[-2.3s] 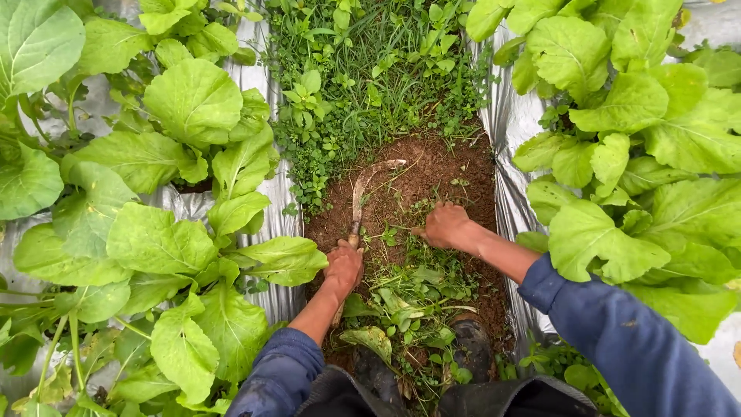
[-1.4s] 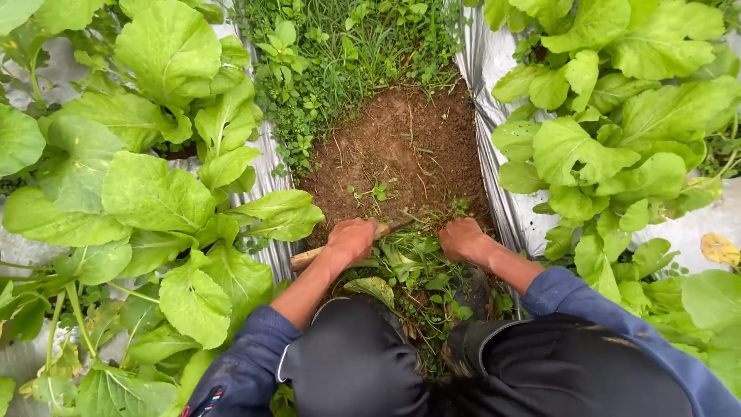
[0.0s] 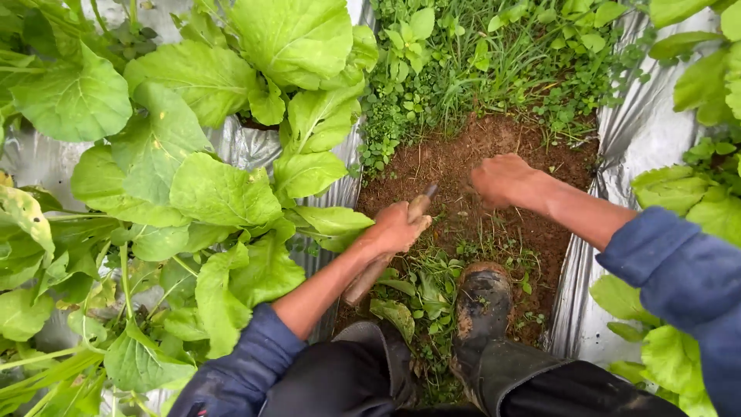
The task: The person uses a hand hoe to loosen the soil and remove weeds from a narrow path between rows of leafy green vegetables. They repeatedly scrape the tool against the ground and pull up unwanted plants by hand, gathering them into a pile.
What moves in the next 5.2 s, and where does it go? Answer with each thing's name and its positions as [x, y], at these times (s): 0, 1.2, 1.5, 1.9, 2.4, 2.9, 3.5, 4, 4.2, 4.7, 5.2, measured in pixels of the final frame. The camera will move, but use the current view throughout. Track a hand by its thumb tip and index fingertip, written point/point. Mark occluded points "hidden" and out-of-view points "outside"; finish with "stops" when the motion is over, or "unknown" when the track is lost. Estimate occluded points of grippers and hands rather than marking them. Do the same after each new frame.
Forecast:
curved hand hoe with wooden handle: [419, 205] [379, 200] [381, 212] [392, 218] [391, 266] [399, 280] [404, 280] stops
left hand: [423, 224]/[416, 225] [400, 243]/[392, 259] [401, 255]/[394, 265] [410, 262]/[402, 268] [412, 297]/[405, 311] [417, 305]/[413, 308] [424, 303]/[419, 303] [428, 303]/[426, 303] stops
right hand: [494, 201]/[495, 196] [389, 227]/[397, 231] [386, 203]/[362, 193] [383, 180]/[369, 161] [415, 213]/[425, 203] [401, 168]/[395, 158] [386, 186]/[396, 190] [373, 186]/[392, 191] [403, 176]/[399, 180] [380, 162]/[381, 149] [393, 140]/[376, 112]

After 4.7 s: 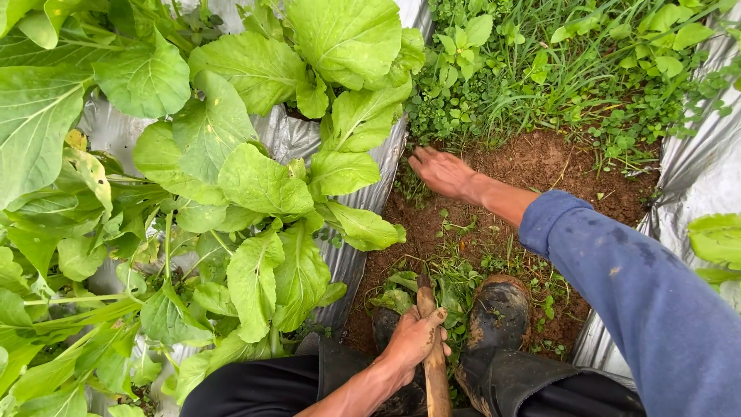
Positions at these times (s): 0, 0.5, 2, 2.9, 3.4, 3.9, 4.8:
right hand: [411, 164]/[415, 151] [429, 143]/[416, 114] [432, 140]/[418, 117] [435, 141]/[422, 112] [445, 169]/[456, 171] [461, 132]/[458, 119] [470, 135]/[475, 118]

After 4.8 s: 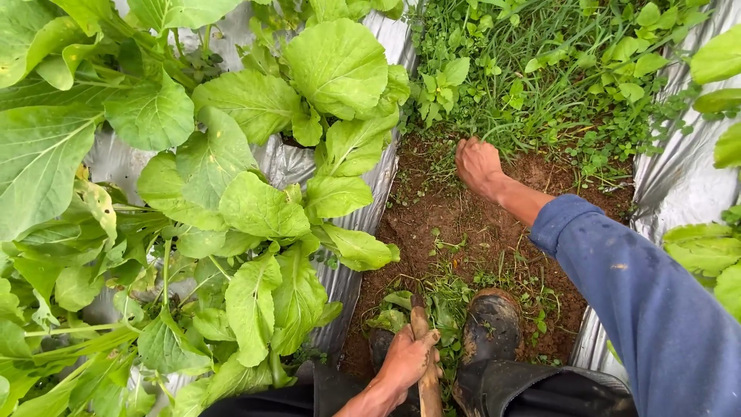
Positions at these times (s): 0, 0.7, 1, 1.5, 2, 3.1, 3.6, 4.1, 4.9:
curved hand hoe with wooden handle: [417, 302] [419, 300] [416, 300] [420, 299] [423, 292] [410, 283] [412, 282] [404, 272] [394, 224]
broad-leaved weed clump: [438, 90] [438, 90] [438, 90] [438, 90] [438, 90] [468, 87] [474, 124] [474, 137] [485, 168]
left hand: [439, 333]/[439, 335] [443, 333]/[443, 344] [437, 334]/[440, 340] [441, 331]/[439, 339] [440, 332]/[432, 326] [427, 321]/[419, 316] [428, 320]/[421, 314] [417, 318]/[409, 309] [406, 261]/[405, 273]
right hand: [461, 155]/[465, 139] [466, 170]/[458, 137] [473, 153]/[484, 165] [482, 149]/[486, 138] [507, 142]/[518, 161] [438, 125]/[436, 113] [465, 152]/[455, 151] [473, 166]/[480, 165] [487, 211]/[480, 206]

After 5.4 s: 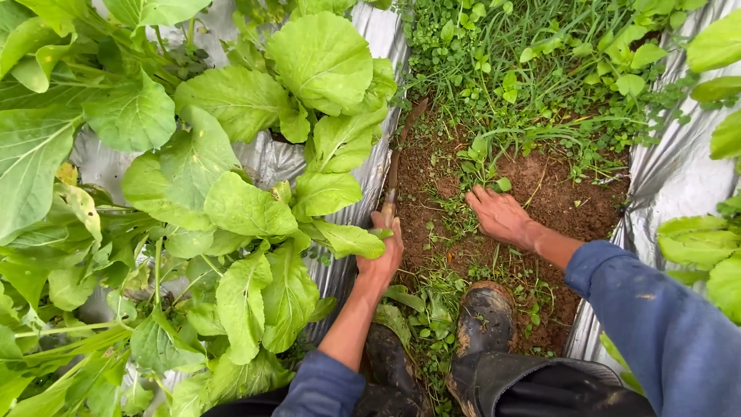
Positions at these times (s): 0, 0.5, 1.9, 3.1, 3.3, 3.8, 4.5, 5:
curved hand hoe with wooden handle: [390, 197] [397, 189] [424, 178] [432, 213] [441, 215] [410, 196] [425, 163] [418, 184]
left hand: [390, 256]/[394, 236] [401, 209]/[402, 213] [431, 205]/[425, 205] [431, 247]/[428, 245] [438, 250]/[436, 250] [422, 227]/[416, 233] [433, 189]/[425, 193] [423, 206]/[414, 210]
right hand: [482, 209]/[474, 199] [484, 211]/[475, 201] [479, 221]/[474, 217] [470, 188]/[474, 173] [480, 158]/[476, 142] [453, 214]/[456, 197] [445, 258]/[449, 240] [445, 254]/[451, 242]

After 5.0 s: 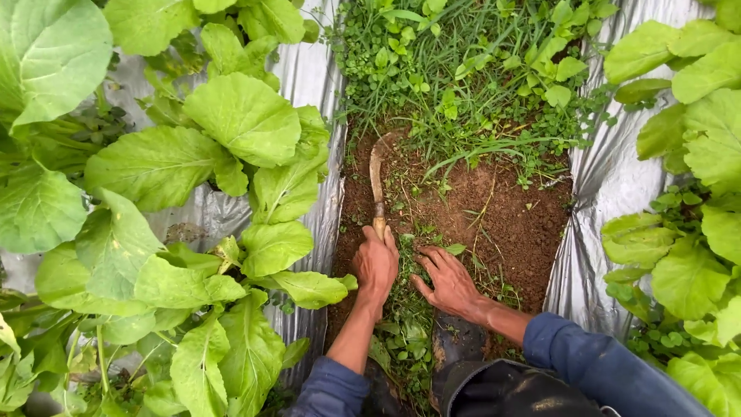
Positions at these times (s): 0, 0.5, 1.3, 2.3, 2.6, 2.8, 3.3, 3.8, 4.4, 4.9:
curved hand hoe with wooden handle: [379, 211] [383, 206] [386, 208] [407, 226] [414, 205] [411, 217] [416, 222] [422, 210] [437, 204] [445, 200]
tuft of long grass: [461, 148] [461, 148] [455, 120] [467, 136] [469, 134] [468, 136] [470, 136] [476, 132] stops
left hand: [386, 233]/[378, 237] [394, 226]/[387, 230] [397, 218]/[395, 227] [415, 239]/[413, 247] [425, 222]/[423, 230] [421, 227]/[419, 237] [426, 235]/[423, 243] [434, 224]/[427, 232] [446, 221]/[440, 231] [454, 217]/[449, 227]
right hand: [415, 278]/[420, 264] [416, 275]/[420, 265] [437, 140]/[446, 121] [476, 158]/[492, 123] [481, 154]/[499, 116] [478, 157]/[501, 115] [475, 159]/[504, 113] [476, 157]/[510, 110] [478, 155]/[511, 111] [482, 150]/[513, 110]

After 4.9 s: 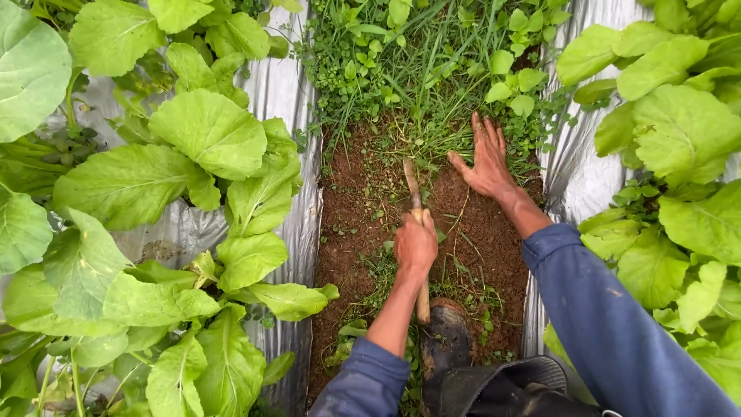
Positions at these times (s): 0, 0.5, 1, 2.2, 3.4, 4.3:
curved hand hoe with wooden handle: [417, 203] [413, 212] [387, 268] [360, 236] [356, 252] [365, 260]
tuft of long grass: [443, 133] [442, 138] [417, 151] [445, 159] [447, 152] [464, 155]
left hand: [425, 219]/[423, 229] [422, 225]/[420, 237] [397, 287]/[390, 285] [365, 251]/[373, 257] [370, 265]/[364, 267] [377, 272]/[372, 275]
right hand: [447, 152]/[474, 112] [451, 151]/[472, 115] [436, 136]/[469, 99] [409, 188]/[426, 152] [417, 192]/[410, 174] [429, 177]/[429, 169]

